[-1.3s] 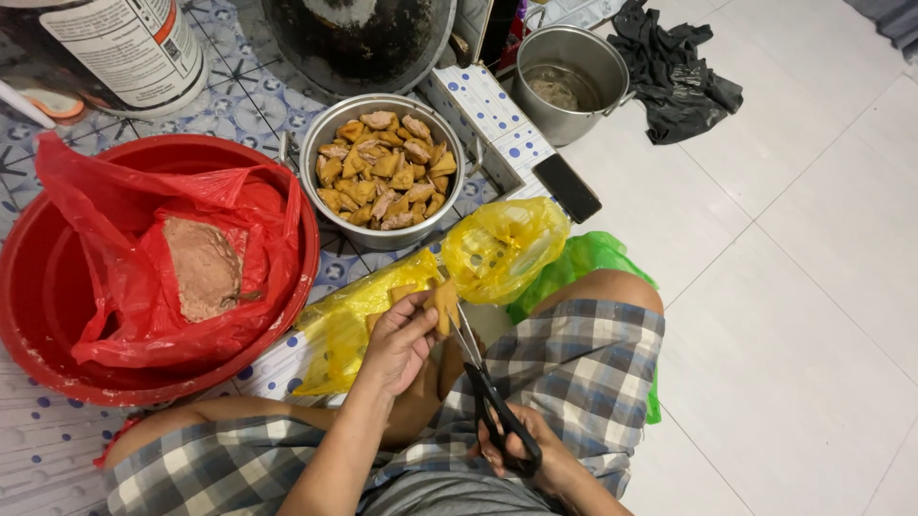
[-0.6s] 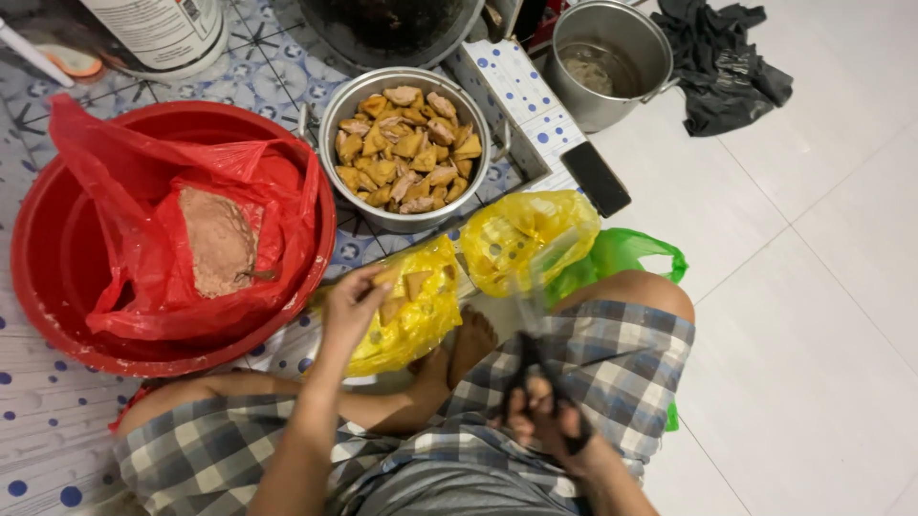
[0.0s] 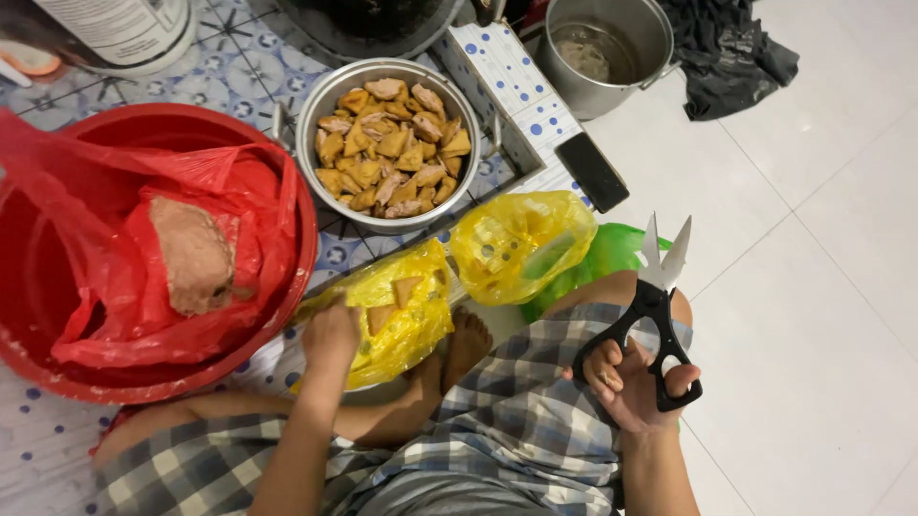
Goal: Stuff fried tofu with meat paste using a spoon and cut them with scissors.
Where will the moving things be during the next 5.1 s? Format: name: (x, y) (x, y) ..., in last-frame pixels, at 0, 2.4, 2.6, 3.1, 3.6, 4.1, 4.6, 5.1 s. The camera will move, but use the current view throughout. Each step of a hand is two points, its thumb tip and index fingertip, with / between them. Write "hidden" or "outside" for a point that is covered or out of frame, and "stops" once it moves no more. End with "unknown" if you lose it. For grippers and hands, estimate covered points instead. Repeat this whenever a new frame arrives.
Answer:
black-handled scissors: (650, 305) (647, 272) (626, 286) (478, 415) (446, 452) (444, 459) (443, 452) (437, 440)
fried tofu piece: hidden (255, 51) (374, 174) (417, 352) (363, 357) (365, 355) (375, 353) (371, 346)
left hand: (356, 309)/(349, 318) (268, 67)/(251, 53) (356, 172)/(367, 165) (417, 375)/(408, 332) (355, 367)/(348, 338) (359, 363)/(348, 332) (374, 363)/(366, 330) (373, 360)/(359, 326)
right hand: (695, 372)/(615, 365) (682, 332)/(621, 322) (647, 339)/(599, 343) (515, 480)/(499, 466) outside/(469, 509) outside/(469, 509) outside/(472, 508) (474, 502)/(462, 501)

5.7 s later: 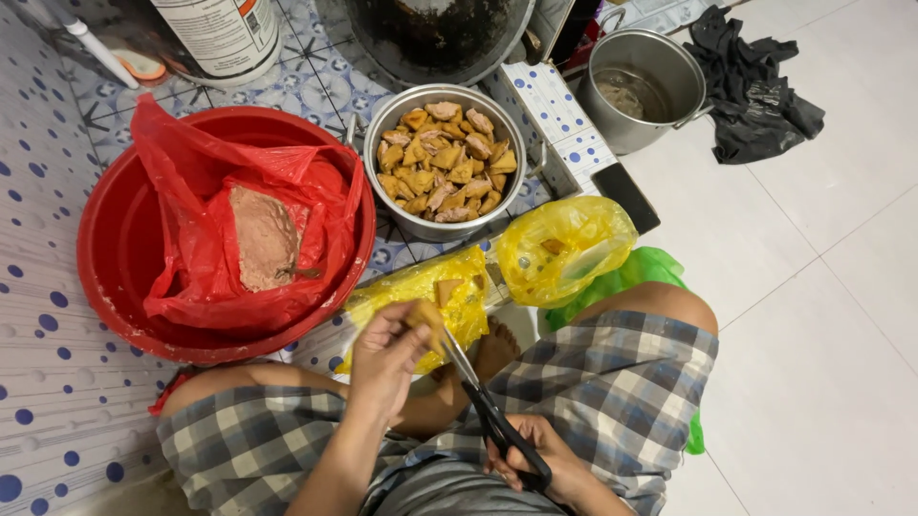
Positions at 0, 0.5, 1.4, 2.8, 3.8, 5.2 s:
black-handled scissors: (480, 397) (484, 392) (670, 272) (661, 248) (489, 406) (508, 387)
fried tofu piece: (427, 324) (441, 336) (396, 313) hidden hidden hidden
fried tofu piece: hidden hidden hidden (512, 267) (432, 307) (465, 327)
left hand: (427, 333)/(420, 305) (438, 340)/(433, 316) (404, 323)/(394, 305) (512, 280)/(508, 263) (423, 315)/(420, 290) (460, 336)/(462, 310)
right hand: (511, 448)/(493, 456) (498, 439)/(498, 450) (695, 326)/(633, 322) (681, 293)/(626, 302) (525, 457)/(504, 461) (525, 430)/(522, 447)

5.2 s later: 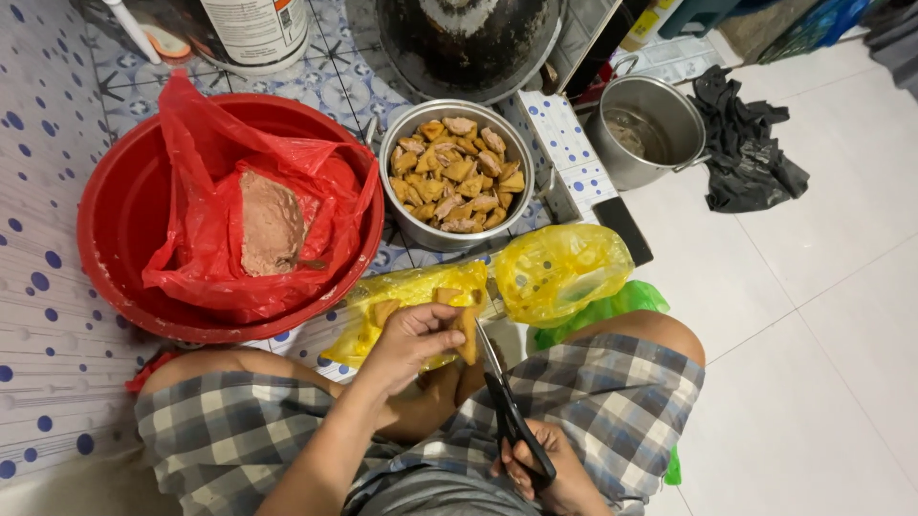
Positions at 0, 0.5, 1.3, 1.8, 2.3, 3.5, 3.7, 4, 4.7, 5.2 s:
black-handled scissors: (501, 396) (649, 333) (666, 296) (676, 294) (674, 297) (505, 420) (508, 414) (508, 406) (510, 404) (766, 356)
fried tofu piece: (465, 333) (411, 308) hidden hidden hidden hidden hidden hidden hidden hidden
fried tofu piece: hidden hidden hidden hidden (527, 246) (459, 319) (467, 319) (480, 331) (471, 342) (398, 315)
left hand: (459, 341)/(463, 315) (406, 302)/(411, 298) (521, 282)/(529, 282) (515, 305)/(508, 292) (527, 253)/(526, 243) (454, 322)/(457, 293) (466, 333)/(468, 300) (476, 338)/(478, 310) (464, 341)/(470, 315) (391, 315)/(391, 300)
right hand: (514, 438)/(508, 457) (677, 402)/(621, 389) (704, 341)/(634, 343) (716, 339)/(655, 329) (708, 344)/(642, 344) (533, 471)/(511, 478) (539, 468)/(509, 477) (525, 465)/(508, 472) (536, 457)/(518, 468) (739, 397)/(711, 396)

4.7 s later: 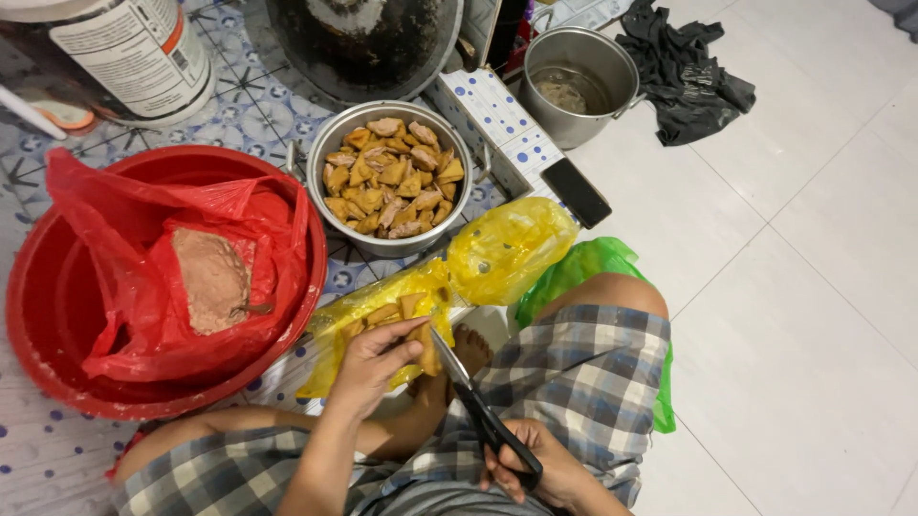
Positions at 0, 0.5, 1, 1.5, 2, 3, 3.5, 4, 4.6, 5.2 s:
black-handled scissors: (472, 400) (714, 289) (619, 333) (607, 344) hidden hidden hidden hidden hidden hidden
nearly empty yellow plastic bag: (511, 249) (511, 249) (511, 249) (511, 249) (498, 254) (519, 249) (520, 306) (456, 291) stops
fried tofu piece: (426, 345) (355, 334) (345, 336) (347, 333) (339, 290) (326, 302) (319, 303) (326, 306) (299, 310) (269, 308)
left hand: (418, 347)/(420, 319) (347, 337)/(346, 321) (342, 339)/(344, 320) (346, 336)/(348, 317) (341, 306)/(334, 281) (326, 306)/(323, 290) (321, 308)/(317, 291) (328, 314)/(322, 298) (289, 313)/(290, 289) (261, 309)/(263, 298)
right hand: (504, 447)/(493, 460) (694, 336)/(672, 340) (612, 339)/(625, 347) (605, 333)/(611, 329) (524, 244)/(516, 232) (569, 257)/(563, 245) (583, 275)/(576, 261) (388, 271)/(383, 247) (302, 307)/(304, 299) (266, 307)/(263, 295)

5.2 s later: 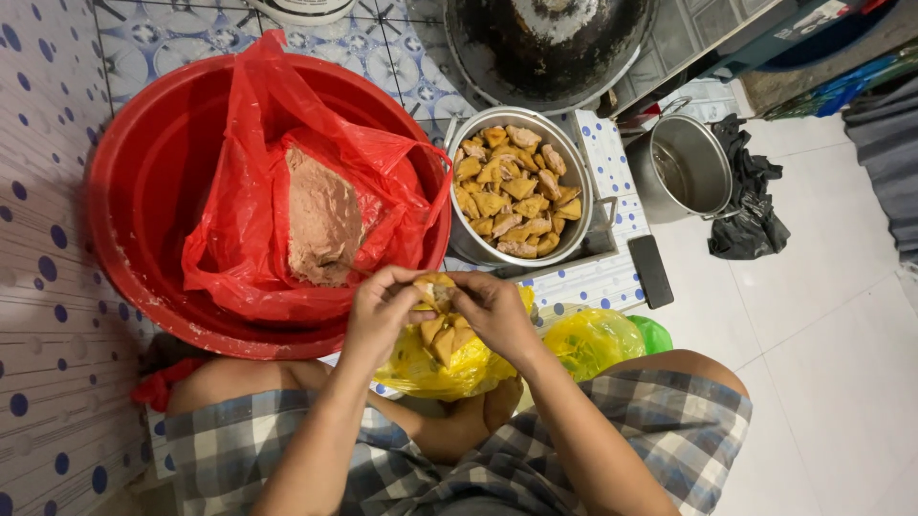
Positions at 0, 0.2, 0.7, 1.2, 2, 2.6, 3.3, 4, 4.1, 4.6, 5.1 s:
metal spoon: (364, 275) hidden hidden hidden hidden (378, 244) (380, 235) (379, 255) (380, 256) (395, 265) (442, 245)
fried tofu piece: (435, 292) (425, 287) (350, 244) (321, 229) (317, 226) (298, 219) (336, 235) (333, 234) (335, 235) (350, 242) (313, 217)
left hand: (423, 288)/(423, 277) (412, 285)/(410, 276) (342, 255)/(336, 240) (317, 238)/(308, 227) (312, 241)/(302, 227) (291, 229)/(285, 222) (325, 233)/(325, 233) (312, 237)/(315, 239) (312, 238)/(318, 237) (318, 242)/(327, 238) (297, 225)/(295, 228)
right hand: (443, 293)/(438, 278) (436, 281)/(427, 267) (363, 253)/(362, 224) (368, 270)/(368, 267) (359, 255)/(369, 254) (401, 248)/(396, 243) (413, 263)/(399, 246) (420, 286)/(399, 263) (422, 287)/(401, 264) (437, 299)/(415, 274) (461, 281)/(452, 265)

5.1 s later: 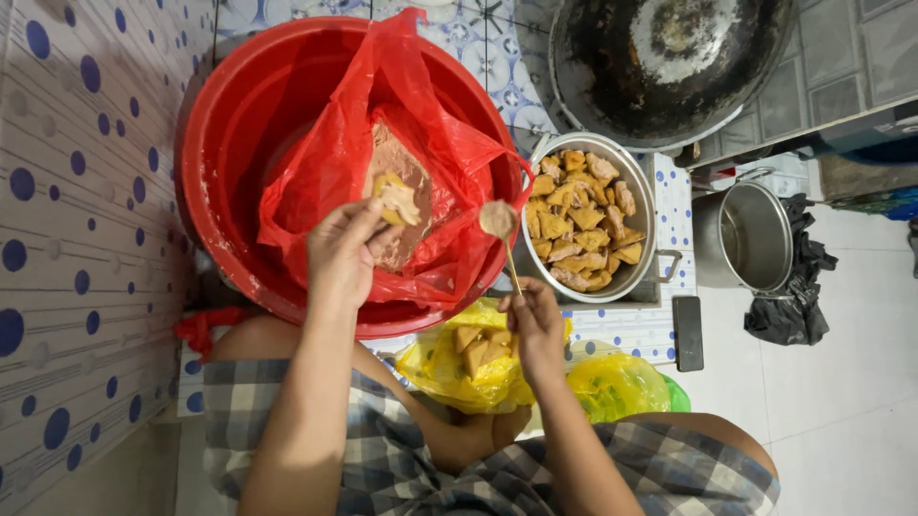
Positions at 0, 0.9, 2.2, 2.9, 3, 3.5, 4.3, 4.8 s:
metal spoon: (509, 258) (489, 254) (487, 246) (451, 231) (431, 231) (446, 226) (473, 218) (440, 233)
fried tofu piece: (394, 199) (430, 238) (431, 238) (380, 195) (380, 197) (381, 196) (382, 196) (400, 209)
left hand: (377, 203)/(374, 206) (417, 236)/(412, 219) (416, 237)/(415, 221) (364, 208)/(358, 195) (363, 209)/(355, 196) (365, 204)/(355, 193) (368, 198)/(361, 197) (379, 205)/(377, 205)
right hand: (518, 298)/(512, 280) (517, 283)/(505, 271) (519, 278)/(502, 260) (478, 257)/(465, 243) (457, 252)/(445, 243) (434, 244)/(434, 253) (500, 240)/(492, 227) (469, 268)/(457, 246)

